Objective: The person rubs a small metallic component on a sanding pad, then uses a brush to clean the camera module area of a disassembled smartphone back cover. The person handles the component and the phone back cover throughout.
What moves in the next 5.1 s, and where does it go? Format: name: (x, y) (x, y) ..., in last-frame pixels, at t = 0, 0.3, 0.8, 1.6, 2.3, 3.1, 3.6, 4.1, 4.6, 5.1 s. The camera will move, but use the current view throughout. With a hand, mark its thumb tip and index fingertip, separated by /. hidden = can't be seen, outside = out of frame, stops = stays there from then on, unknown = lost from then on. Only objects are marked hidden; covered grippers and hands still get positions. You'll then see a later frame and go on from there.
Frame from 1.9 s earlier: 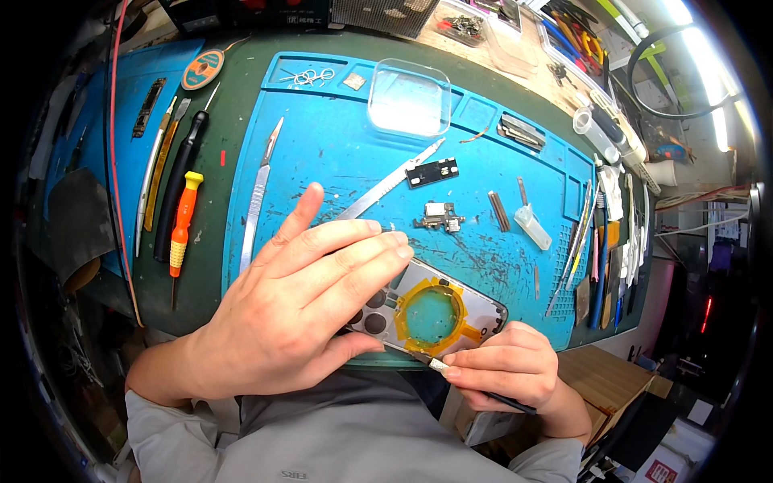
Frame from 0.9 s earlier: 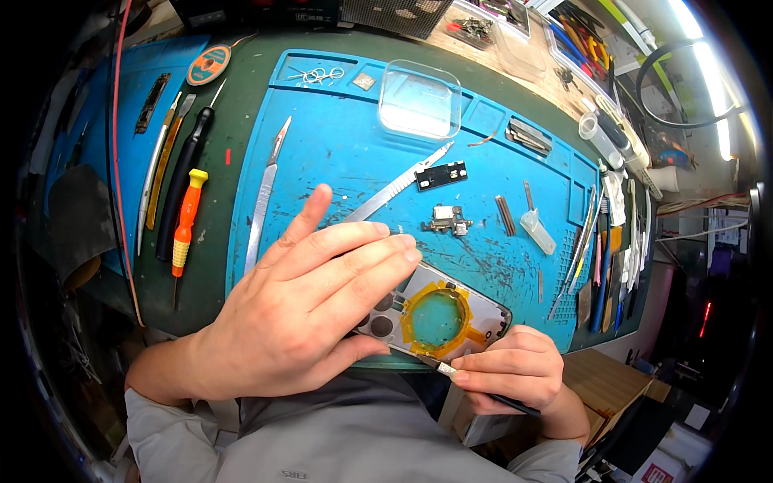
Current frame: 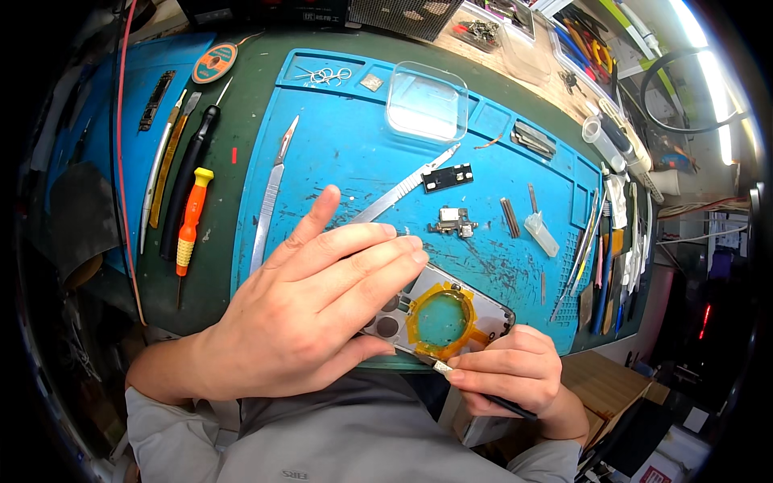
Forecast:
black-handled craft knife with white collar: (475, 385) (474, 386) (474, 386) (459, 381) (446, 371) (454, 374) (453, 375) (465, 391) (460, 432) (463, 421)
left hand: (382, 351)/(416, 259) (385, 353)/(418, 259) (374, 353)/(420, 261) (340, 339)/(407, 253) (341, 331)/(399, 236) (346, 334)/(400, 236) (347, 333)/(403, 236) (354, 353)/(407, 264) (346, 410)/(356, 404) (373, 399)/(376, 399)
right hand: (459, 383)/(448, 374) (460, 384)/(448, 374) (457, 384)/(447, 373) (449, 387)/(434, 369) (441, 376)/(421, 359) (442, 377)/(424, 360) (443, 377)/(423, 361) (453, 382)/(433, 381) (455, 417)/(432, 433) (453, 404)/(434, 425)

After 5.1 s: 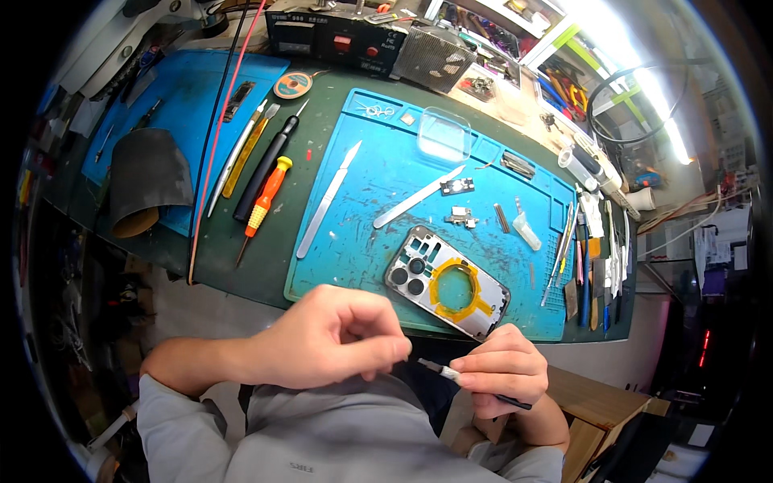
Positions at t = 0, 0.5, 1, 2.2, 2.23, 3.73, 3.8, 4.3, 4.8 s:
black-handled craft knife with white collar: (475, 384) (478, 343) (468, 345) (471, 345) (471, 346) (467, 346) stops
left hand: (403, 348)/(402, 355) (372, 301)/(398, 246) (371, 308)/(398, 259) (380, 310)/(400, 263) (380, 310)/(400, 263) (383, 312)/(399, 267) stops
right hand: (464, 376)/(452, 382) (463, 344)/(455, 321) (455, 353)/(445, 326) (461, 352)/(449, 332) (461, 352)/(450, 333) (453, 353)/(442, 333) stops

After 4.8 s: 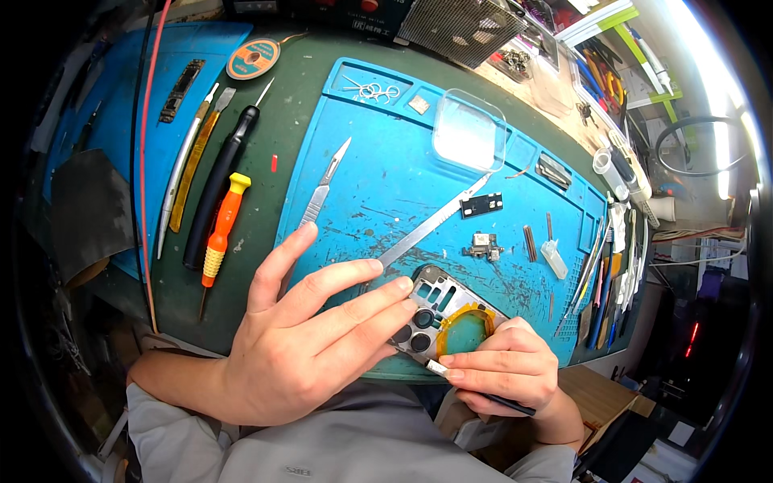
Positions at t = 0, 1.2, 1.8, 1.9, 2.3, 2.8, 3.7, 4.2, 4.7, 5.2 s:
black-handled craft knife with white collar: (470, 385) (466, 384) (463, 381) (460, 381) (456, 381) (458, 381) (452, 378) (449, 379) stops
right hand: (451, 388)/(444, 373) (455, 387)/(439, 372) (454, 385)/(437, 371) (452, 385)/(435, 370) (447, 382)/(431, 370) (445, 383)/(430, 371) (441, 382)/(424, 369) (438, 379)/(422, 367) stops

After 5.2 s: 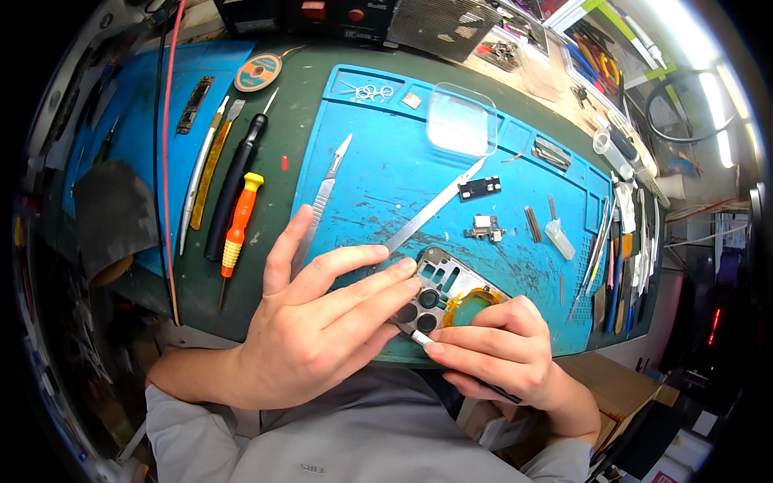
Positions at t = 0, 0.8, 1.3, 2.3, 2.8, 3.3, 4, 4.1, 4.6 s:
black-handled craft knife with white collar: (455, 361) (531, 386) (471, 397) (477, 386) (469, 390) (467, 395) (462, 396) (477, 395) (480, 393)
left hand: (379, 331)/(406, 287) (405, 350)/(453, 248) (405, 355)/(417, 269) (404, 365)/(406, 274) (402, 362)/(408, 275) (399, 361)/(410, 273) (406, 362)/(405, 269) (405, 362)/(404, 269) (399, 359)/(405, 268)
right hand: (446, 367)/(429, 347) (524, 385)/(524, 373) (450, 394)/(454, 387) (458, 395)/(451, 380) (449, 394)/(446, 380) (445, 395)/(444, 381) (447, 390)/(443, 382) (459, 391)/(455, 385) (464, 384)/(462, 380)

